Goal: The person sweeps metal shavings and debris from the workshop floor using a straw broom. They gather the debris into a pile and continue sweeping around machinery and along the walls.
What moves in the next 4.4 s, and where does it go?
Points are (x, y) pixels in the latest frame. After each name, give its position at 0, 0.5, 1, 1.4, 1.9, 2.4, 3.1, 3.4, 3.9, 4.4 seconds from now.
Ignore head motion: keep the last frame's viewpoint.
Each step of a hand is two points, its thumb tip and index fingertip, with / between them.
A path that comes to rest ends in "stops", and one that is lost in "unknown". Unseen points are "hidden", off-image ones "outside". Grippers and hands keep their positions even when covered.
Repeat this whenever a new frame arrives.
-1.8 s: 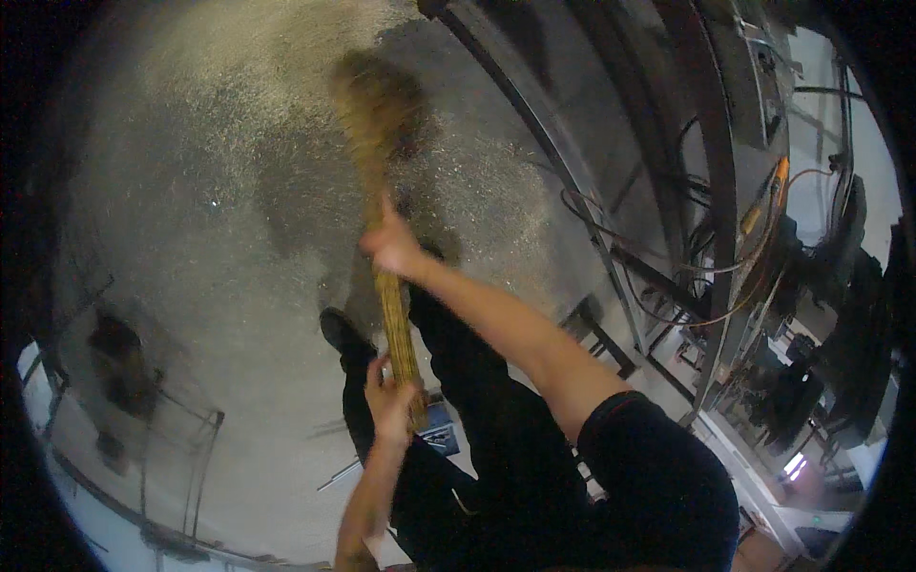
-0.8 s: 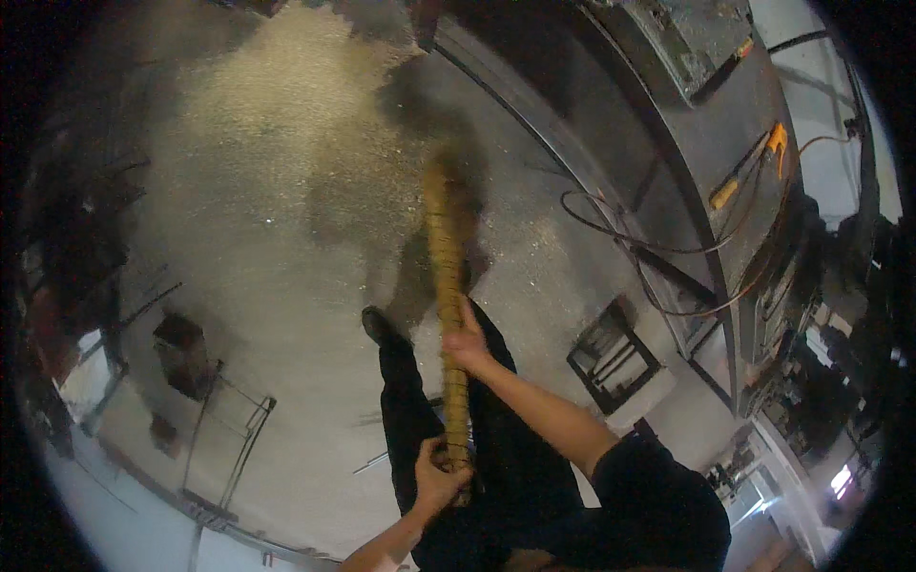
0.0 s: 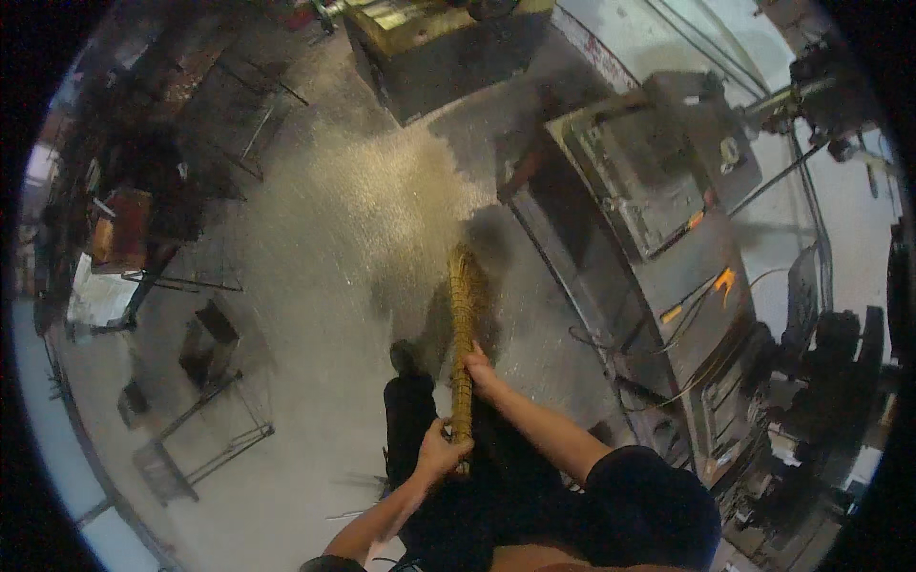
straw broom: (462, 340) (422, 222) (528, 135) (531, 170) (516, 150) (495, 178) (472, 192) (467, 159) (441, 160) (307, 126)
left hand: (471, 441)/(451, 421) (440, 319)/(419, 302) (404, 209)/(400, 208) (385, 267)/(383, 271) (369, 230)/(369, 231) (314, 289)/(317, 287) (323, 276)/(326, 274) (283, 287)/(285, 285) (231, 245)/(237, 241) (214, 144)/(220, 142)
right hand: (461, 357)/(465, 339) (423, 262)/(434, 251) (519, 144)/(521, 145) (516, 169)/(516, 169) (516, 157)/(514, 157) (512, 194)/(507, 196) (471, 214)/(470, 218) (480, 169)/(478, 169) (442, 178)/(446, 187) (326, 147)/(326, 140)

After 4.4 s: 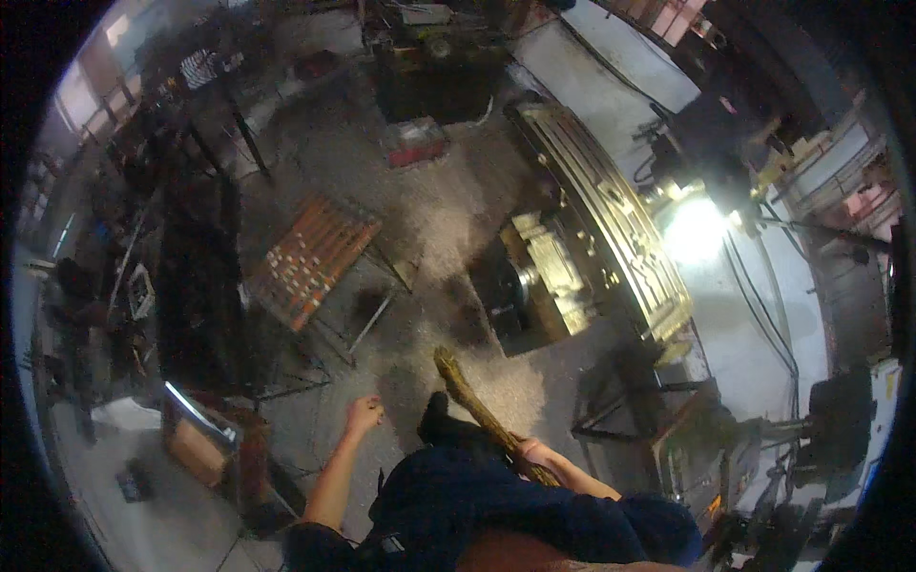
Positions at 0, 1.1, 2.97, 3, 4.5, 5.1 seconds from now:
straw broom: (481, 412) (506, 251) (501, 101) (506, 105) (555, 91) (556, 67)
left hand: (378, 408)/(377, 397) (376, 238)/(375, 238) (397, 112)/(399, 114) (402, 112)/(405, 113) (440, 102)/(441, 107) (503, 73)/(500, 78)
right hand: (511, 455)/(503, 438) (511, 286)/(512, 270) (503, 111)/(500, 110) (508, 112)/(504, 111) (560, 92)/(560, 96) (565, 70)/(566, 73)

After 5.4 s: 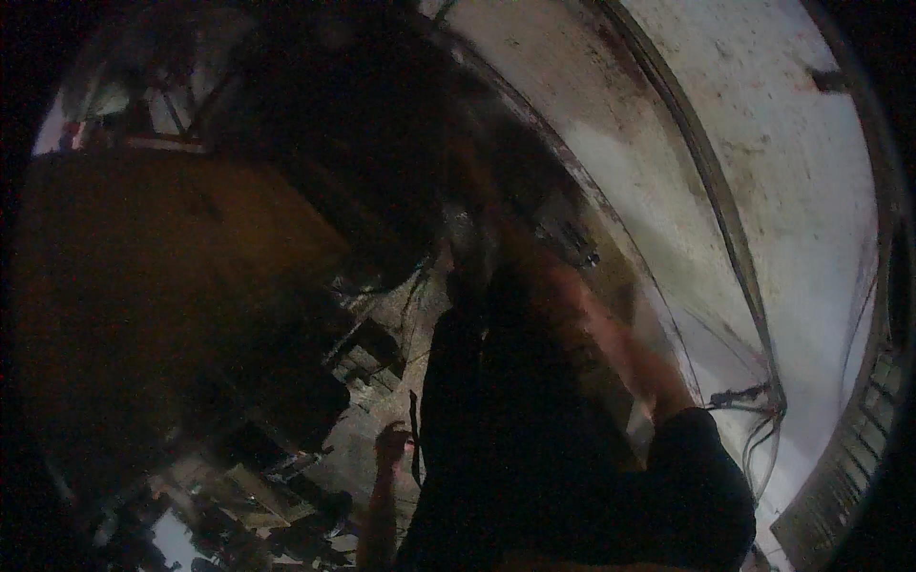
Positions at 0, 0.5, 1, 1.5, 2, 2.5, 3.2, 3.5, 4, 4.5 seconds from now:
straw broom: (518, 240) (475, 99) (475, 107) (448, 71) (478, 200) (505, 157) (451, 114) (486, 157) (440, 202) (447, 202)
left hand: (409, 434)/(411, 431) (472, 416)/(459, 408) (458, 373)/(451, 367) (452, 388)/(444, 382) (458, 372)/(461, 369) (491, 347)/(490, 336) (487, 162)/(495, 166) (502, 210)/(509, 219) (456, 296)/(448, 296) (475, 298)/(463, 293)
right hand: (536, 274)/(528, 261) (489, 121)/(482, 107) (485, 126)/(484, 120) (474, 95)/(469, 92) (523, 201)/(506, 202) (515, 184)/(507, 181) (453, 148)/(449, 127) (486, 187)/(485, 176) (451, 229)/(441, 223) (449, 242)/(445, 232)

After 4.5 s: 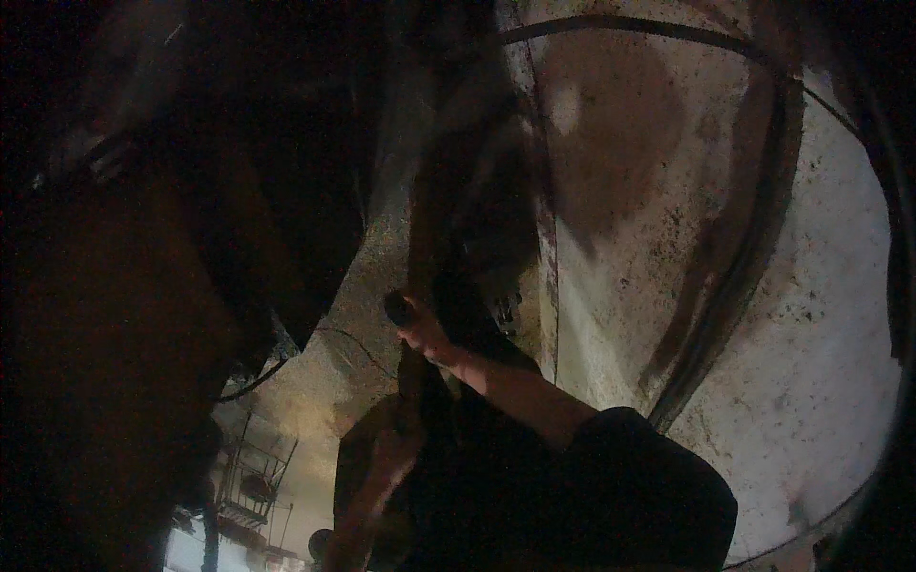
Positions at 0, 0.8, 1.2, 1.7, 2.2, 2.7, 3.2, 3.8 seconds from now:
straw broom: (419, 279) (410, 337) (420, 318) (432, 310) (416, 333) (412, 412) (468, 330) (408, 397)
left hand: (419, 424)/(408, 405) (444, 451)/(444, 445) (435, 427)/(435, 421) (438, 425)/(438, 419) (432, 455)/(428, 461) (462, 495)/(464, 491) (516, 449)/(522, 440) (507, 458)/(511, 455)
right hand: (405, 316)/(403, 294) (404, 375)/(401, 372) (406, 350)/(411, 348) (420, 336)/(422, 334) (409, 355)/(409, 356) (415, 428)/(419, 425) (480, 344)/(478, 340) (428, 407)/(430, 404)

